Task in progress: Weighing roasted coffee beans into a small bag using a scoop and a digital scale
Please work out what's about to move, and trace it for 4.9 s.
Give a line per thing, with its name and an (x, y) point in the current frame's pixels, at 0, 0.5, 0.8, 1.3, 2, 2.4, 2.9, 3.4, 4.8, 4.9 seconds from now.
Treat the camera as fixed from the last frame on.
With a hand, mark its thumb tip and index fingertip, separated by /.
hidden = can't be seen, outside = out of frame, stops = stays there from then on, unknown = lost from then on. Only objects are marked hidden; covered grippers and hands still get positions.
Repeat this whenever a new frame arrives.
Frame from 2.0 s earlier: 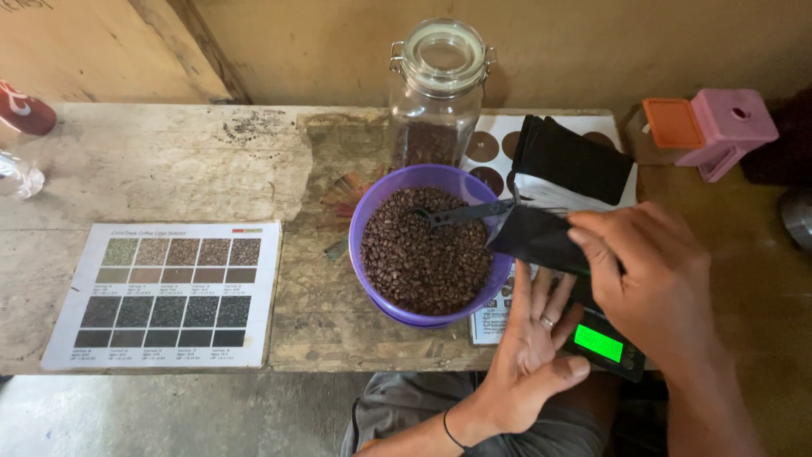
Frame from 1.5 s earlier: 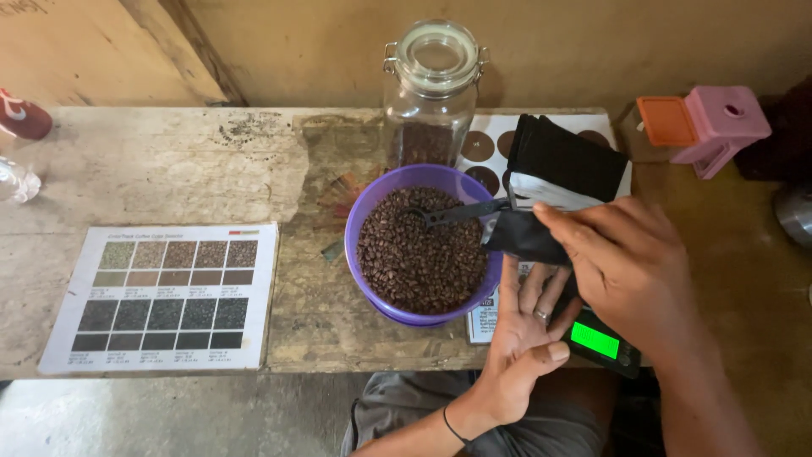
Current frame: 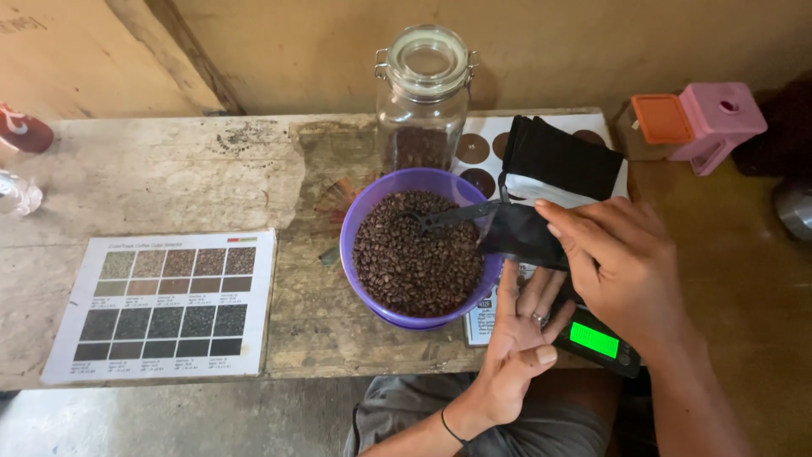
black zip pouch: (528, 236) (530, 239) (528, 238) (529, 240) (596, 251) (645, 257) (653, 248) (647, 248) stops
left hand: (550, 345)/(511, 260) (563, 338)/(515, 254) (561, 336)/(509, 257) (562, 333)/(508, 259) (620, 336)/(569, 252) (641, 242)/(658, 217) (643, 235)/(658, 227) (608, 231)/(624, 214) (576, 225)/(584, 208) (588, 224)/(594, 206)
right hand: (559, 222)/(540, 206) (566, 228)/(542, 213) (574, 226)/(556, 212) (572, 232)/(551, 215) (646, 255)/(646, 253) (708, 266)/(711, 256) (713, 262)/(713, 256) (725, 263)/(718, 257) (692, 274)/(690, 276) (693, 271)/(689, 270)

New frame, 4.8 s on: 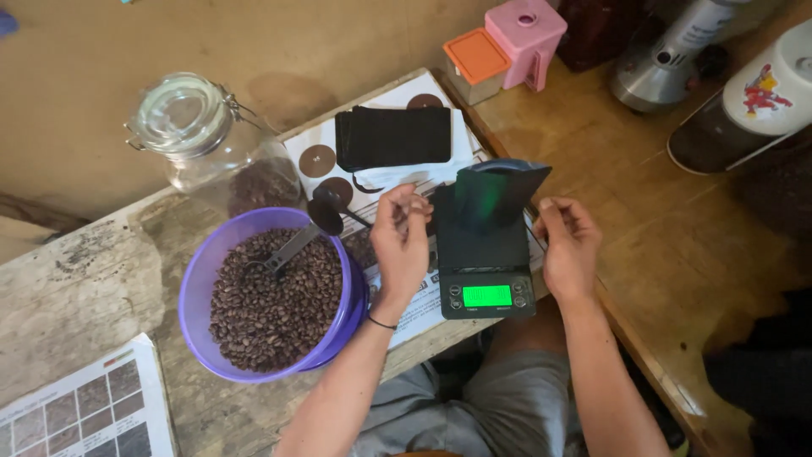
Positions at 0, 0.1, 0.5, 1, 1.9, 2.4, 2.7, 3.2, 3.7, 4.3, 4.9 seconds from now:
black zip pouch: (495, 197) (495, 197) (494, 201) (530, 179) (565, 174) (564, 188) (564, 189) (553, 191) (550, 191) (551, 195) (554, 200)
left hand: (415, 207)/(414, 189) (416, 205)/(415, 186) (468, 217)/(439, 161) (541, 163)/(531, 136) (574, 141)/(576, 145) (597, 142)/(591, 145) (604, 142)/(602, 142) (576, 140)/(573, 137) (557, 140)/(553, 144) (562, 144)/(560, 151) (569, 155)/(568, 160)
right hand: (544, 202)/(544, 204) (541, 201)/(539, 200) (544, 203)/(570, 170) (572, 167)/(582, 180) (601, 145)/(601, 140) (606, 154)/(607, 147) (611, 165)/(617, 166) (624, 157)/(632, 159) (615, 151)/(618, 153) (609, 158)/(613, 155) (597, 167)/(601, 165)

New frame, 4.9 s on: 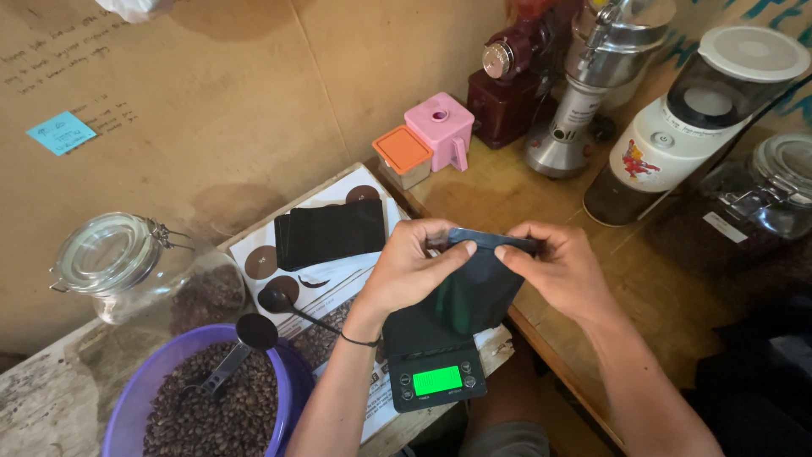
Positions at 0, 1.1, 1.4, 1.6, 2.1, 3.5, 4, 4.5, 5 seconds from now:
black zip pouch: (480, 279) (488, 288) (483, 273) (481, 267) (489, 253) (494, 146) (493, 142) (481, 132) (472, 131)
left hand: (469, 248)/(469, 252) (480, 253)/(479, 251) (457, 232)/(455, 237) (452, 224)/(448, 234) (459, 236)/(451, 240) (434, 226)/(428, 194) (420, 216)/(417, 192) stops
right hand: (499, 253)/(501, 252) (491, 263)/(491, 268) (511, 254)/(515, 258) (519, 248)/(520, 250) (521, 222)/(525, 217) (470, 173)/(508, 150) (469, 173)/(486, 151) (470, 182)/(483, 165) (458, 178)/(486, 162)

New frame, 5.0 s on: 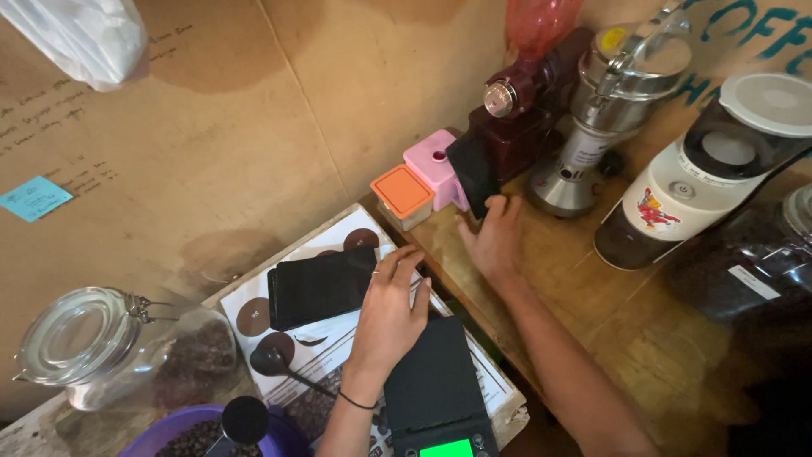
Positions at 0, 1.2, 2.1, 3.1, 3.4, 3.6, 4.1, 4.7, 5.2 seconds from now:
black zip pouch: (473, 173) (483, 176) (484, 178) (488, 167) (490, 177) stops
black zip pouch: hidden hidden hidden hidden hidden (317, 294) (321, 301) (360, 310) (423, 326)
left hand: (425, 280)/(423, 252) (472, 272)/(464, 244) (479, 168)/(477, 157) (463, 177)/(456, 177) (405, 268)/(391, 254) (350, 320)/(331, 298) (338, 334)/(335, 313) (333, 334)/(322, 328) (372, 338)/(377, 338)
right hand: (460, 221)/(489, 205) (472, 221)/(503, 201) (504, 191)/(492, 142) (478, 181)/(483, 181) (416, 254)/(424, 250) (386, 301)/(362, 298) (368, 329)/(340, 313) (394, 277)/(387, 273) (457, 274)/(452, 266)

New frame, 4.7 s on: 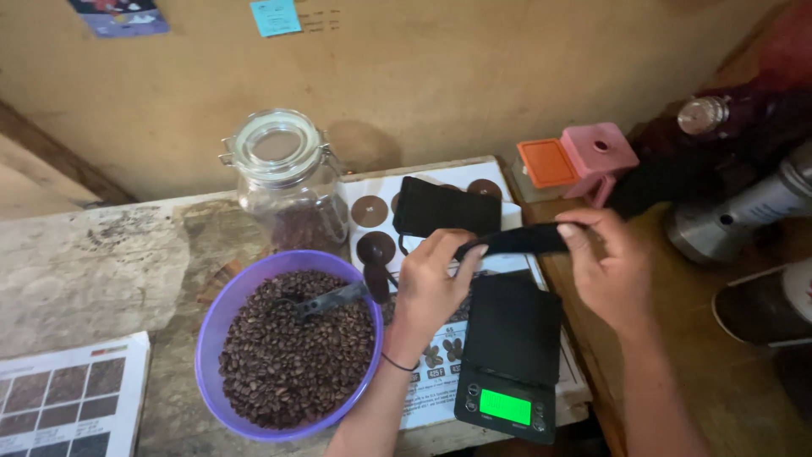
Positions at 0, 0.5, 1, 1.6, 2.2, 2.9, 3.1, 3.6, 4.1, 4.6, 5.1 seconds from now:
black zip pouch: (518, 240) (559, 284) (557, 305) (544, 316) (559, 327) (538, 301) (540, 298) (547, 296) (539, 297) (544, 298) (566, 312)
left hand: (482, 250)/(475, 240) (504, 272)/(505, 275) (537, 310)/(532, 316) (535, 333)/(537, 325) (552, 343)/(549, 340) (544, 335)/(543, 339) (546, 333)/(542, 335) (539, 327)/(542, 334) (541, 326)/(548, 326) (535, 319)/(525, 328) (544, 336)/(520, 344)
right hand: (563, 226)/(560, 219) (614, 254)/(613, 244) (540, 340)/(546, 317) (547, 356)/(551, 340) (556, 355)/(565, 354) (563, 341)/(564, 345) (564, 342)/(566, 344) (561, 341)/(561, 345) (567, 333)/(570, 336) (566, 329)/(568, 335) (552, 338)/(582, 339)

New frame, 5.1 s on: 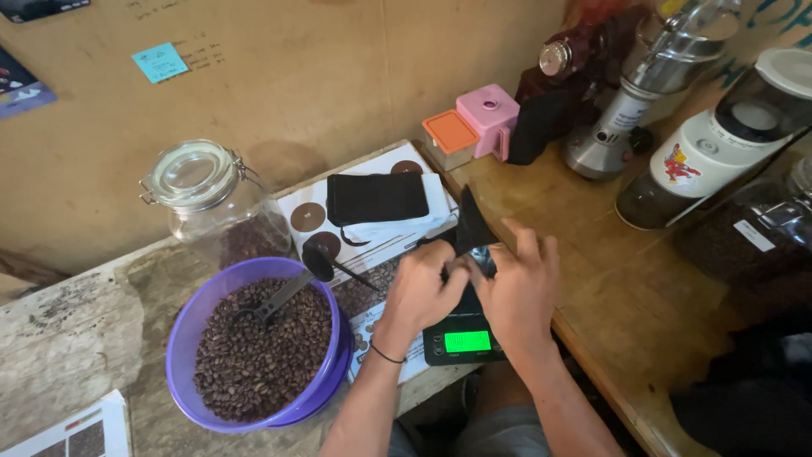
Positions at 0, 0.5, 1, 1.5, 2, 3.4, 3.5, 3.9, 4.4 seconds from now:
black zip pouch: (473, 235) (469, 263) (468, 279) (470, 282) (411, 345) outside outside (187, 453) (191, 428)
black coffee scoop: (287, 291) (287, 291) (287, 291) (287, 291) (287, 291) (298, 315) (304, 302) (299, 287) (251, 417)
left hand: (463, 261)/(448, 274) (466, 273)/(471, 248) (450, 288)/(461, 252) (466, 276)/(465, 253) (452, 352)/(408, 310) outside outside (238, 440)/(163, 448) (236, 435)/(169, 432)
right hand: (471, 261)/(492, 253) (457, 278)/(481, 268) (457, 298)/(476, 287) (456, 300)/(474, 282) (421, 242)/(409, 236) (272, 302)/(273, 283) (286, 283)/(286, 269) (283, 262)/(287, 247) (246, 423)/outside

